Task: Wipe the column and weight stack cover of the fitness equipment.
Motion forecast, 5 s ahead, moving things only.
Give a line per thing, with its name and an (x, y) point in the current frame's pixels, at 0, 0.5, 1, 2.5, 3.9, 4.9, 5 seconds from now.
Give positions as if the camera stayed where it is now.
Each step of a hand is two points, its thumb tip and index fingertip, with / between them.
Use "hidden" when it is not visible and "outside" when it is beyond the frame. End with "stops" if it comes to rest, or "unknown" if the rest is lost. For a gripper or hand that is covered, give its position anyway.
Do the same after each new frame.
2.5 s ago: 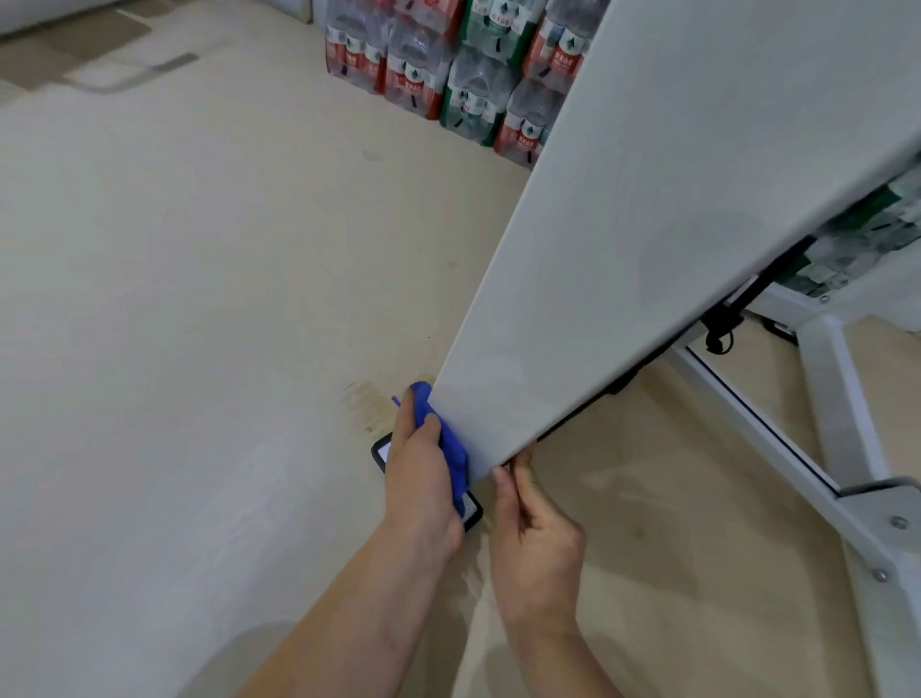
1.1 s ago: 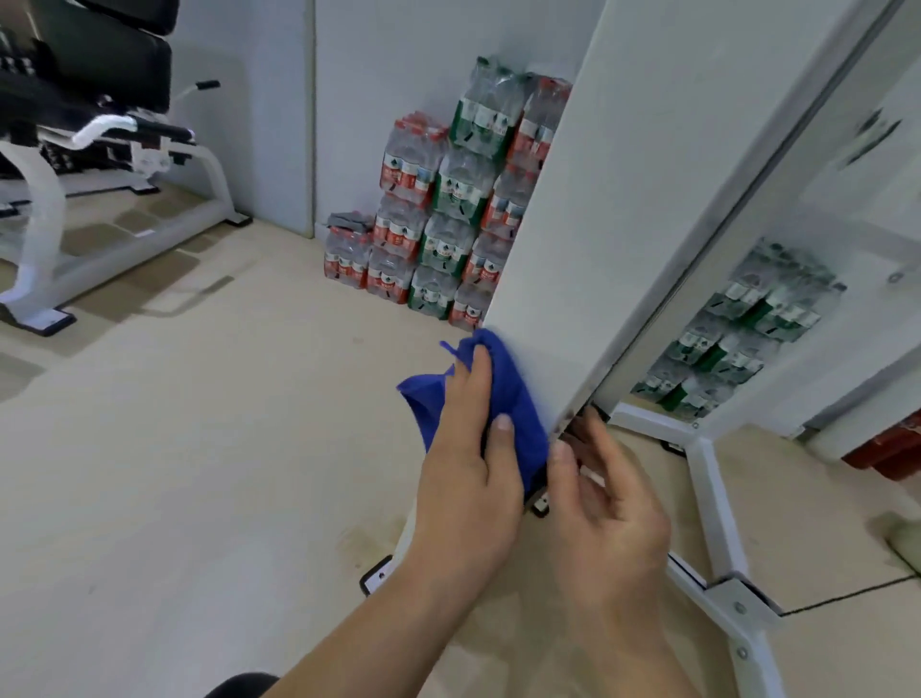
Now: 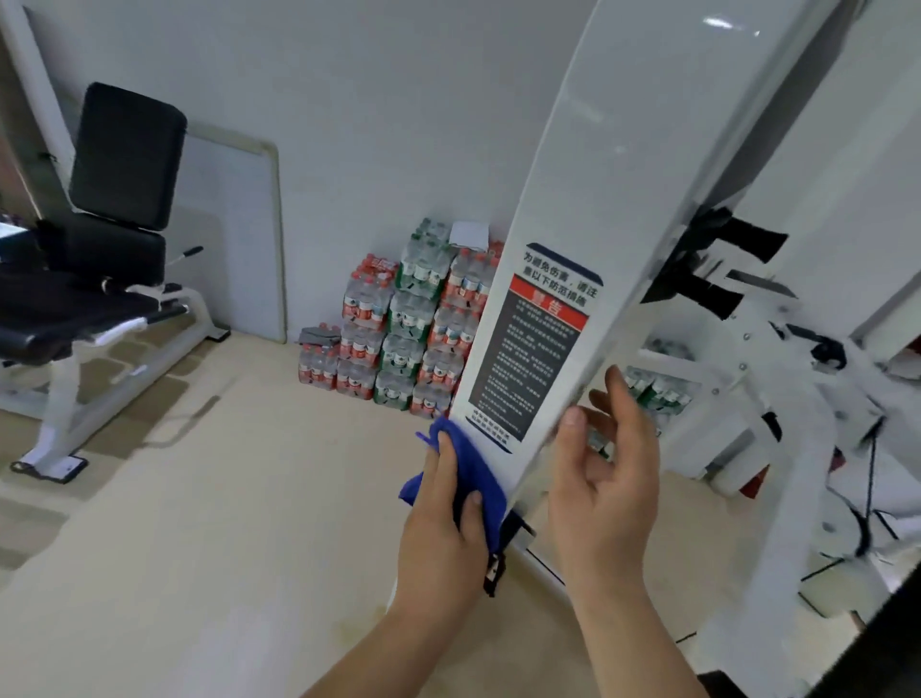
blue cleaning cloth: (466, 479) (515, 365) (569, 237) (612, 235) (473, 375) (447, 425) (420, 474)
left hand: (467, 489)/(447, 418) (519, 391)/(513, 319) (601, 284)/(596, 201) (637, 299)/(664, 192) (455, 373)/(493, 331) (442, 429)/(474, 404) (427, 463)/(457, 441)
right hand: (578, 416)/(608, 370) (637, 317)/(668, 263) (742, 151)/(769, 96) (710, 268)/(729, 213) (501, 378)/(613, 384) (456, 457)/(510, 478) (453, 476)/(488, 490)

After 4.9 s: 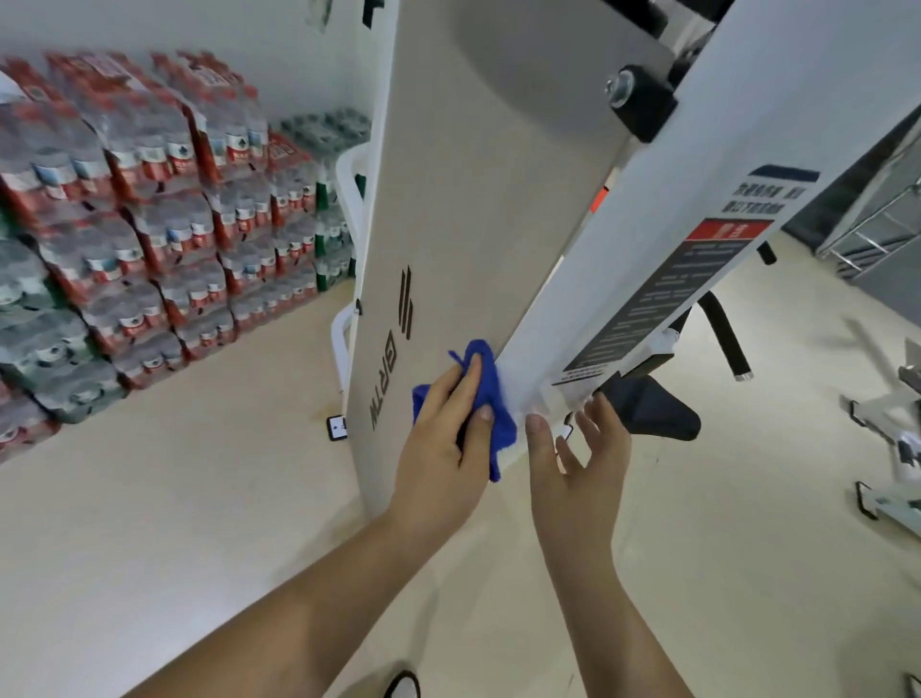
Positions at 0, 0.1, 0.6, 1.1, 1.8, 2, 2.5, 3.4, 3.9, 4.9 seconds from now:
blue cleaning cloth: (479, 400) (467, 457) (473, 450) (461, 427) (429, 504) (421, 515) (398, 540) (379, 565) (380, 566) (374, 588)
left hand: (480, 408)/(479, 357) (461, 443)/(456, 397) (466, 451)/(464, 405) (456, 434)/(461, 388) (428, 508)/(420, 474) (420, 524)/(412, 490) (394, 547)/(388, 522) (371, 557)/(377, 552) (376, 568)/(382, 566) (367, 580)/(366, 578)
right hand: (536, 418)/(591, 388) (531, 431)/(573, 411) (501, 452)/(527, 442) (501, 478)/(508, 461) (450, 520)/(459, 499) (430, 531)/(451, 510) (417, 543)/(433, 530) (400, 558)/(403, 554) (393, 561)/(401, 556) (393, 561)/(397, 558)

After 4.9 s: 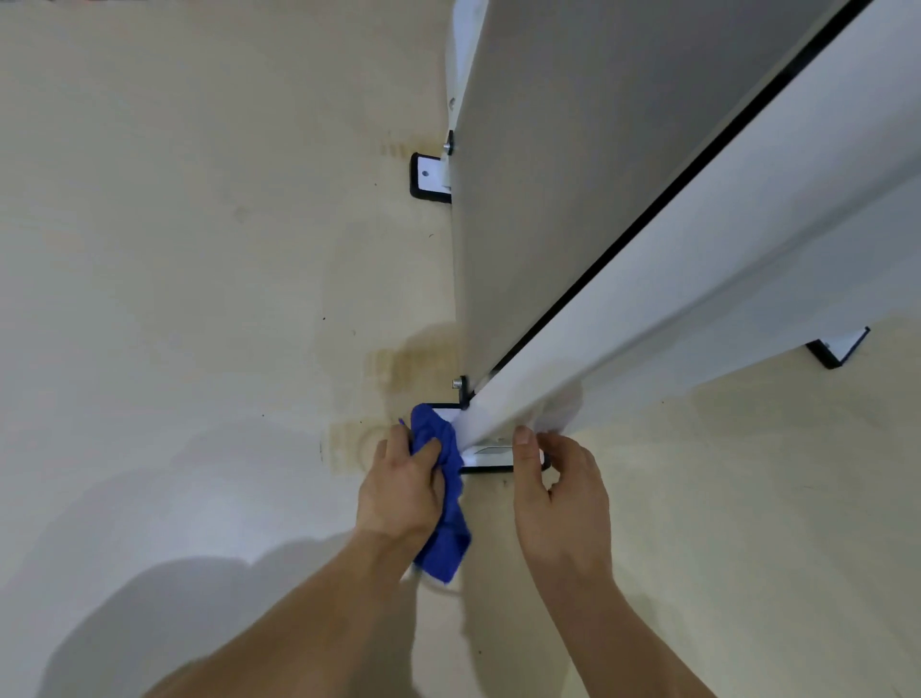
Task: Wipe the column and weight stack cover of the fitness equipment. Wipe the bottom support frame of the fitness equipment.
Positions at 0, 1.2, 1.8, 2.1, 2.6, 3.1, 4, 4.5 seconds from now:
blue cleaning cloth: (445, 489) (437, 455) (447, 532) (495, 396) hidden hidden hidden hidden
left hand: (432, 467)/(431, 461) (423, 437)/(433, 393) (429, 500)/(436, 513) (453, 375)/(506, 375) unknown
right hand: (533, 431)/(532, 432) (537, 431)/(544, 430) (525, 420)/(522, 429) (636, 379)/(600, 451) unknown

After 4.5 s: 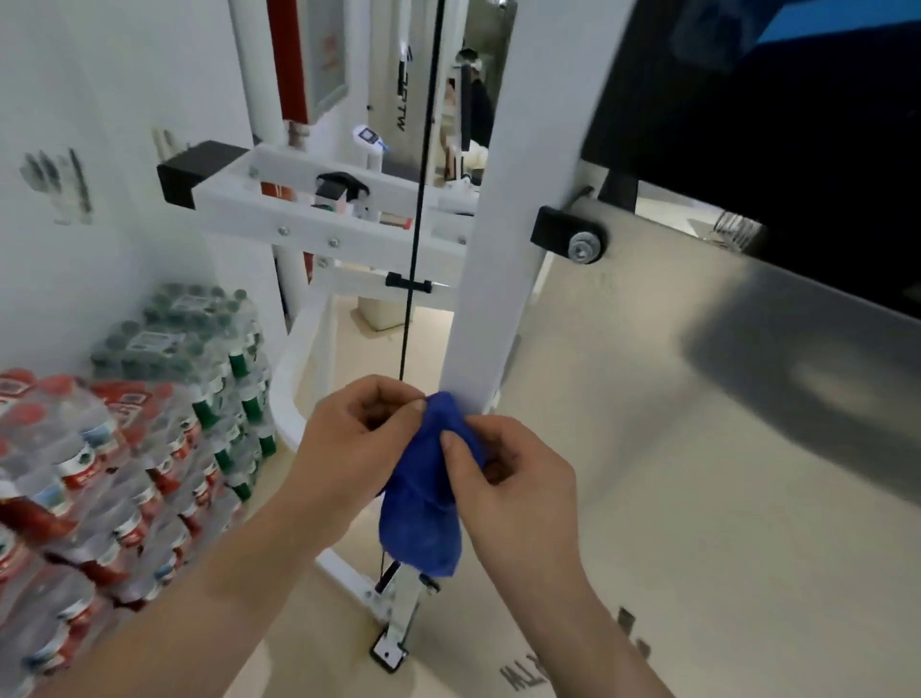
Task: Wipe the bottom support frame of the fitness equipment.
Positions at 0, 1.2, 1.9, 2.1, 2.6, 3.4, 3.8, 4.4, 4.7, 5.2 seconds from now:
blue cleaning cloth: (426, 482) (470, 346) (487, 291) (434, 420) (423, 427) (410, 458) (414, 455) (440, 482) (434, 496) (433, 515)
left hand: (417, 410)/(424, 408) (442, 310)/(444, 282) (389, 371)/(404, 363) (378, 401)/(392, 393) (376, 432)/(389, 429) (386, 430)/(396, 442) (419, 425)/(415, 426) (420, 461)/(435, 448) (410, 485)/(426, 481) (414, 506)/(427, 508)
right hand: (454, 440)/(450, 436) (479, 344)/(512, 316) (484, 303)/(536, 262) (439, 425)/(475, 386) (449, 436)/(466, 399) (442, 454)/(451, 446) (448, 487)/(433, 459) (525, 454)/(555, 408) (513, 453)/(556, 410) (496, 486)/(526, 442)

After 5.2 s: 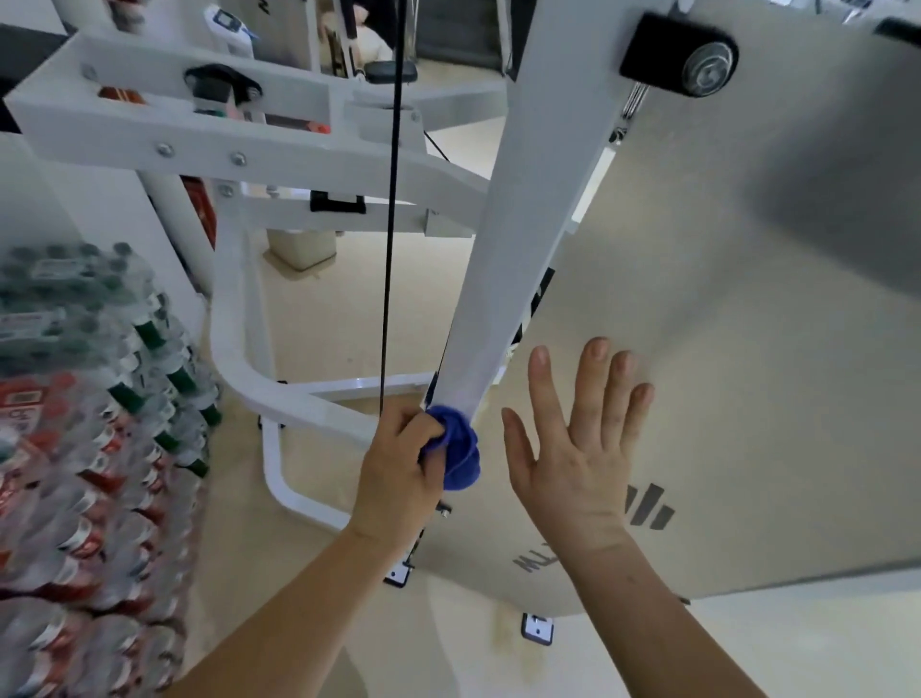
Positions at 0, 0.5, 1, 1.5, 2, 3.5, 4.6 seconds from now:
blue cleaning cloth: (455, 446) (450, 415) (446, 441) (453, 463) (455, 492) (414, 554) (398, 566)
left hand: (429, 442)/(449, 440) (454, 418)/(447, 397) (440, 434)/(428, 404) (433, 447)/(429, 446) (441, 472)/(437, 472) (410, 543)/(405, 545) (392, 561)/(392, 555)
right hand: (519, 402)/(555, 349) (512, 398)/(554, 349) (513, 397)/(554, 347) (512, 394)/(554, 346) (499, 462)/(523, 407) (444, 544)/(451, 524) (433, 561)/(431, 546)

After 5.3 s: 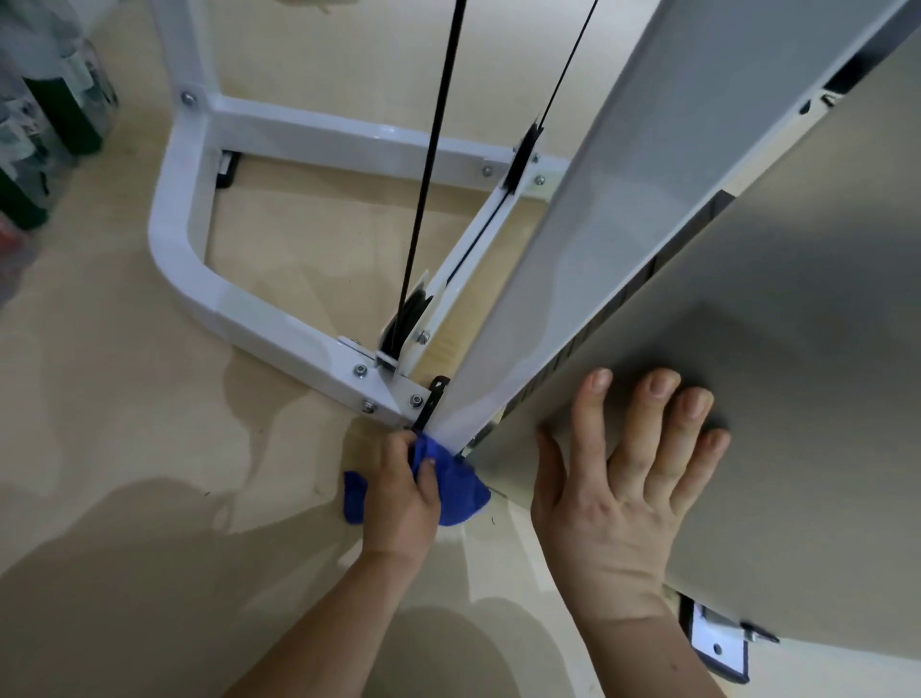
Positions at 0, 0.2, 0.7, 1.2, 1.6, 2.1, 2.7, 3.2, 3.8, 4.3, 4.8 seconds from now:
blue cleaning cloth: (446, 482) (436, 485) (428, 494) (419, 497) (404, 490) (430, 512) (433, 486) (397, 563) (301, 453) (406, 404) (317, 370)
left hand: (425, 458)/(423, 452) (408, 469)/(413, 465) (408, 467)/(402, 455) (404, 480)/(398, 469) (389, 476)/(386, 465) (409, 489)/(411, 491) (408, 458)/(409, 451) (384, 504)/(396, 498) (305, 401)/(312, 386) (374, 432)/(412, 410) (346, 388)/(364, 366)
right hand: (564, 423)/(614, 372) (564, 423)/(614, 372) (564, 424)/(618, 374) (564, 422)/(618, 371) (553, 423)/(612, 370) (545, 423)/(611, 370) (551, 445)/(612, 372) (538, 467)/(603, 378) (381, 450)/(366, 430) (395, 447)/(376, 448) (372, 410)/(355, 410)

